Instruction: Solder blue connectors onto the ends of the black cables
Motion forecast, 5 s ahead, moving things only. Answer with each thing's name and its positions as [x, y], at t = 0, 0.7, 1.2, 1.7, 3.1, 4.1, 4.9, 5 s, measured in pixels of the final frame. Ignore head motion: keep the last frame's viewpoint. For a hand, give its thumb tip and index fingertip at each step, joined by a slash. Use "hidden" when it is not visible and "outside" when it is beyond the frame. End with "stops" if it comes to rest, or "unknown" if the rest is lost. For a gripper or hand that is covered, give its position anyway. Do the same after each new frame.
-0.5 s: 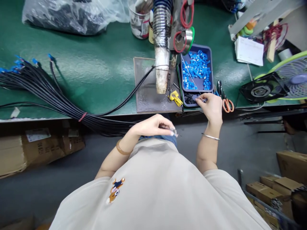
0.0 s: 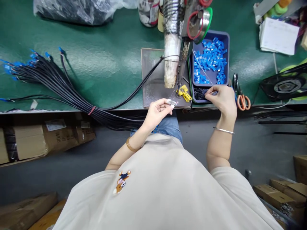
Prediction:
black cable: [163, 107] [170, 108] [170, 107] [169, 106] [168, 112] [168, 110] [167, 113] [167, 113]
small black heat-shrink sleeve: hidden [178, 105] [177, 106] [175, 107] [178, 114] [180, 107] [179, 110] [179, 110]
left hand: [177, 106]/[173, 106] [179, 106]/[176, 110] [179, 107]/[174, 111] [176, 104]/[173, 106] [181, 116]/[175, 116] [179, 107]/[177, 110] [176, 114]/[176, 107] [177, 114]/[176, 107]
right hand: [208, 96]/[207, 95] [179, 106]/[178, 104] [178, 106]/[178, 106] [177, 107]/[175, 108] [176, 111]/[178, 112] [182, 105]/[181, 106] [181, 109]/[182, 106] [180, 110]/[182, 109]

